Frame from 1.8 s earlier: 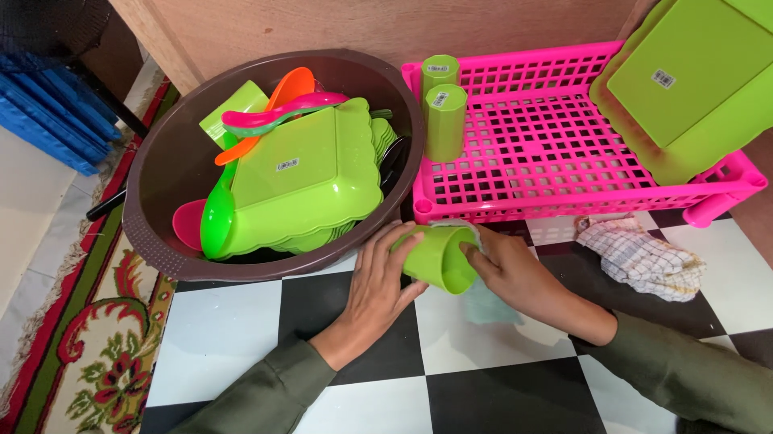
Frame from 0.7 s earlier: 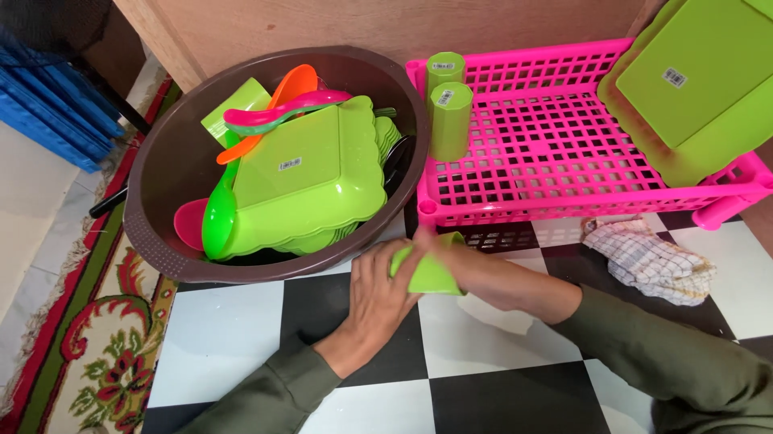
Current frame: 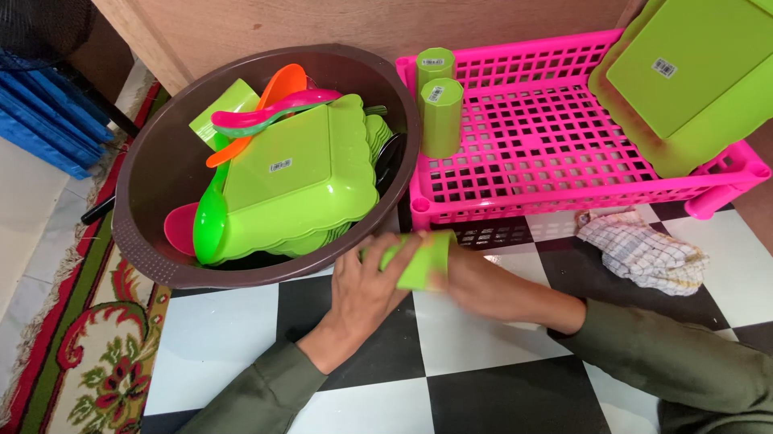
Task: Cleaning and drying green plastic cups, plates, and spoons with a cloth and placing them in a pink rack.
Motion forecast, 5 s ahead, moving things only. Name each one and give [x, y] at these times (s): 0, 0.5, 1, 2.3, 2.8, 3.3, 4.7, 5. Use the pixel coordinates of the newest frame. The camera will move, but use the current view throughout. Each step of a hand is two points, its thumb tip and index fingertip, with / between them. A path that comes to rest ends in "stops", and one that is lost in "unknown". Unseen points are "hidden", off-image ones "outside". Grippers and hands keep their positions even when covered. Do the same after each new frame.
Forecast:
green plastic cup: [418, 260] [425, 271] [411, 271] [436, 285] [433, 260] [423, 272] [418, 259] [421, 270]
pale blue-grey cloth: [467, 274] [453, 258] [422, 233] [471, 231] [434, 321] [429, 224] [405, 330] [414, 285]
left hand: [408, 278]/[419, 237] [428, 307]/[425, 240] [434, 294]/[408, 234] [450, 296]/[408, 215] [400, 257]/[439, 261] [388, 249]/[437, 258] [393, 249]/[441, 274] [395, 267]/[410, 248]
right hand: [429, 278]/[414, 246] [433, 281]/[464, 280] [432, 259]/[428, 251] [485, 230]/[476, 216] [451, 350]/[442, 335] [426, 322]/[428, 245] [427, 343]/[406, 331] [451, 311]/[413, 275]

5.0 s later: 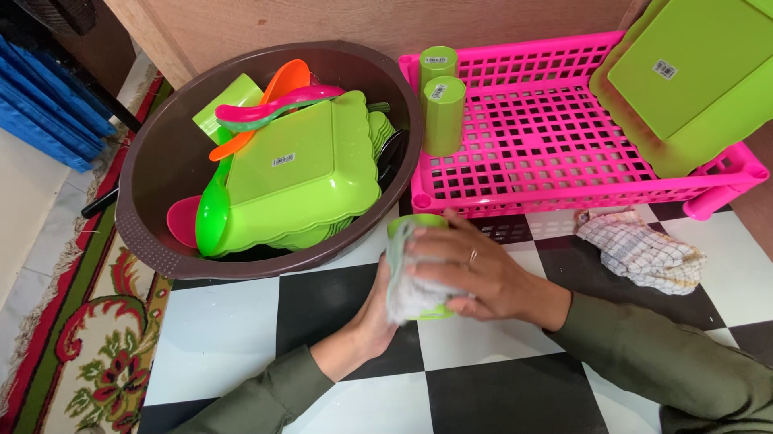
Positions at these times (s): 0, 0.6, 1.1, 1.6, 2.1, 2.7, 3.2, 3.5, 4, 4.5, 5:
green plastic cup: [420, 265] [431, 258] [419, 260] [427, 260] [513, 138] [470, 134] [443, 135] [441, 136] [443, 144] stops
pale blue-grey cloth: [413, 280] [469, 239] [474, 242] [484, 296] [481, 281] stops
dark green plastic ladle: [268, 118] [268, 118] [268, 118] [268, 118] [268, 118] [268, 118] [268, 118] [268, 118] [268, 118] [257, 114] [248, 121]
pink plastic ladle: [281, 102] [281, 102] [281, 102] [281, 102] [281, 102] [281, 102] [281, 102] [281, 102] [281, 102] [263, 103] [264, 106]
left hand: [394, 262]/[409, 244] [434, 279]/[415, 237] [444, 290]/[392, 229] [446, 302]/[404, 226] [473, 223]/[462, 190] [460, 166]/[444, 128] [454, 162]/[441, 130] [445, 170]/[453, 143] [270, 148]/[257, 118] [238, 138]/[220, 102] [234, 132]/[219, 114]
right hand: [449, 306]/[412, 269] [460, 274]/[468, 229] [463, 266]/[451, 254] [474, 310]/[463, 223] [542, 165]/[547, 123] [467, 161]/[478, 98] [457, 148]/[453, 115] [459, 147]/[447, 113] [321, 135]/[319, 115] [279, 119]/[262, 82] [273, 112]/[259, 89]

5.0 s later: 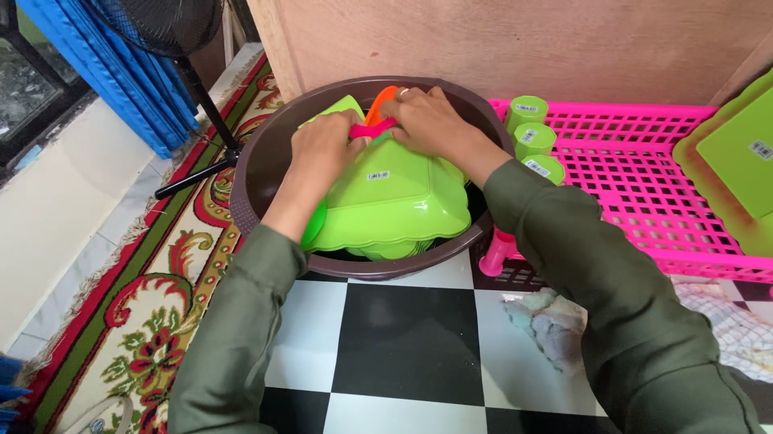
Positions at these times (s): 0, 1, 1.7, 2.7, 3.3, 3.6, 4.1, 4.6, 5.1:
white checked cloth: [728, 325] [728, 325] [728, 325] [703, 327] [654, 276] [573, 275] [570, 263] [574, 268] [557, 257]
dark green plastic ladle: [372, 139] [385, 146] [524, 188] [619, 278] [592, 289] [562, 278] [559, 282] [557, 278] [535, 284]
pink plastic ladle: [374, 129] [438, 163] [445, 158] stops
left hand: [363, 145]/[355, 128] [336, 165]/[331, 150] [476, 274]/[492, 257] [603, 292]/[611, 314] [577, 298]/[588, 326] [549, 307]/[555, 323] [558, 300]/[558, 327] [554, 303]/[555, 328] [535, 304]/[536, 325]
right hand: [395, 135]/[389, 114] [450, 165]/[453, 143] [570, 144]/[542, 142] [738, 313]/[742, 290] [709, 305]/[741, 284] [581, 335]/[586, 306] [594, 308]/[588, 284] [581, 304]/[585, 268] [576, 294]/[578, 264]

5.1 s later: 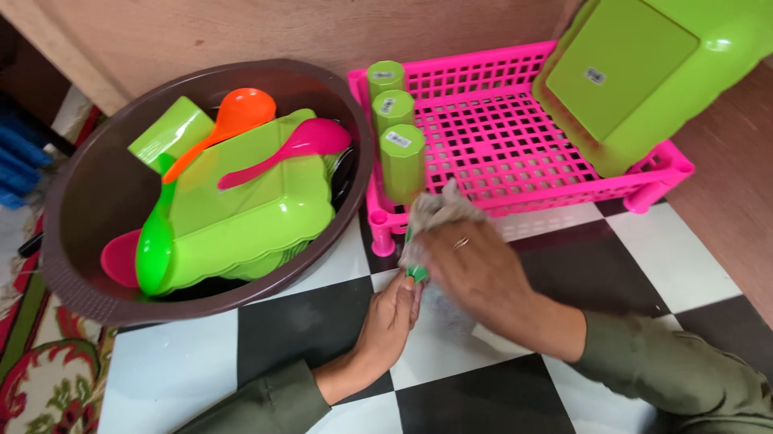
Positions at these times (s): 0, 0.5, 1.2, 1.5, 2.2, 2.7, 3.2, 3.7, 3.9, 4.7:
white checked cloth: [437, 221] [374, 223] [366, 249] [367, 198] [348, 239] [359, 206] [362, 250] [383, 204] [355, 212] [350, 287]
dark green plastic ladle: [417, 256] [370, 261] [385, 278] [381, 257] [371, 282] [377, 259] [378, 250] [389, 259] [369, 260] [397, 242]
left hand: [410, 281]/[418, 300] [362, 282]/[378, 301] [376, 294]/[386, 290] [370, 291]/[371, 316] [358, 289]/[356, 328] [368, 293]/[386, 296] [363, 290]/[367, 316] [375, 293]/[390, 304] [360, 285]/[369, 311] [369, 299]/[373, 316]
right hand: [432, 267]/[423, 239] [386, 280]/[370, 251] [354, 252]/[376, 243] [387, 179]/[381, 190] [375, 264]/[361, 236] [378, 186]/[379, 165] [382, 291]/[360, 276] [408, 181]/[404, 180] [378, 241]/[368, 221] [378, 303]/[358, 298]

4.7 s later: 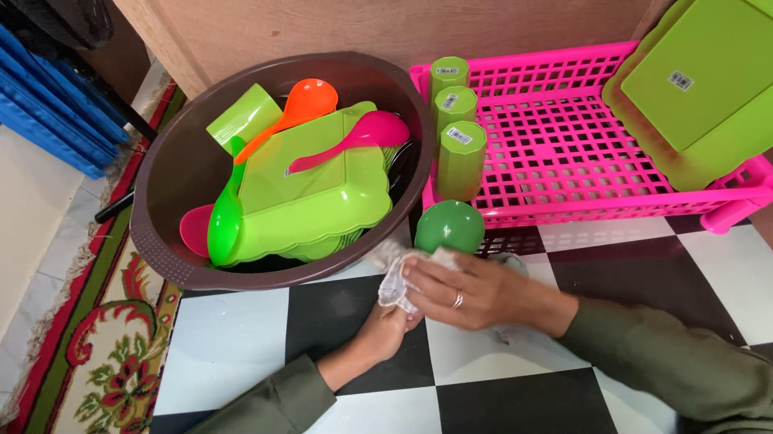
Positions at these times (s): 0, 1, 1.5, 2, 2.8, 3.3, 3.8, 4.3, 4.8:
white checked cloth: [408, 277] [490, 227] [493, 207] [456, 249] [491, 223] [450, 221] [437, 217] [486, 154] [458, 273]
dark green plastic ladle: [444, 239] [443, 245] [436, 245] [453, 234] [441, 248] [427, 259] [425, 287] [449, 255] [428, 239]
left hand: [413, 293]/[414, 309] [422, 282]/[426, 285] [420, 289]/[418, 279] [420, 292]/[419, 282] [417, 285]/[423, 277] [406, 280]/[416, 314] [414, 283]/[412, 322] [411, 283]/[415, 316] [431, 293]/[427, 290]
right hand: [427, 297]/[410, 289] [514, 233]/[482, 216] [466, 244]/[450, 223] [444, 286]/[428, 267] [477, 220]/[480, 193] [443, 260]/[470, 200] [431, 257]/[419, 236] [513, 136]/[478, 147] [434, 257]/[441, 274]

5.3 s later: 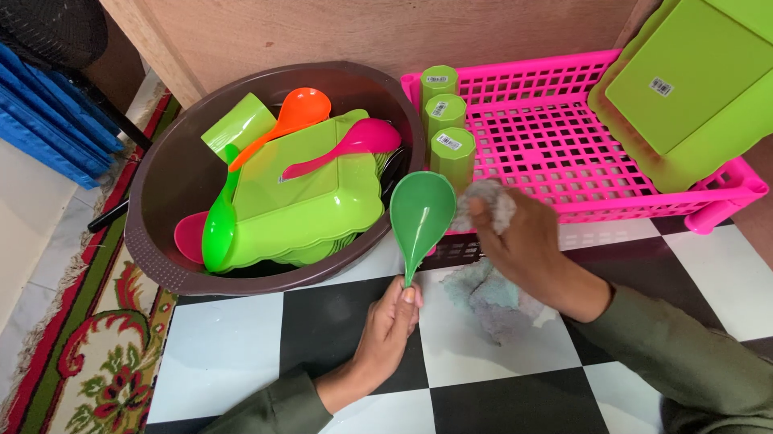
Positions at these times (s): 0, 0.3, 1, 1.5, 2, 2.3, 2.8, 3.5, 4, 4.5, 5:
white checked cloth: [486, 207] [431, 251] [518, 232] [673, 129] [619, 176] [611, 173] [621, 140] [432, 158] [411, 156] [509, 173] [483, 207]
dark green plastic ladle: [419, 229] [427, 224] [459, 222] [589, 156] [546, 185] [542, 185] [549, 183] [534, 178] [524, 175] stops
pink plastic ladle: [349, 145] [349, 145] [349, 145] [349, 145] [349, 145] [349, 145] [349, 145] [342, 145] [335, 98] [434, 135] [460, 185]
left hand: [413, 291]/[419, 307] [417, 297]/[418, 303] [428, 285]/[436, 296] [513, 194]/[515, 176] [515, 186]/[496, 190] [512, 187]/[497, 192] [520, 205]/[513, 194] [340, 179]/[324, 154] [307, 152]/[297, 129] [390, 196]/[413, 184] [428, 257]/[440, 241]
right hand: [467, 206]/[481, 198] [437, 272]/[419, 254] [490, 230]/[482, 212] [647, 143]/[638, 112] [588, 193]/[608, 189] [580, 187]/[624, 192] [613, 155]/[641, 137] [420, 138]/[422, 116] [399, 131]/[395, 115] [508, 140]/[506, 120] [456, 249]/[463, 230]

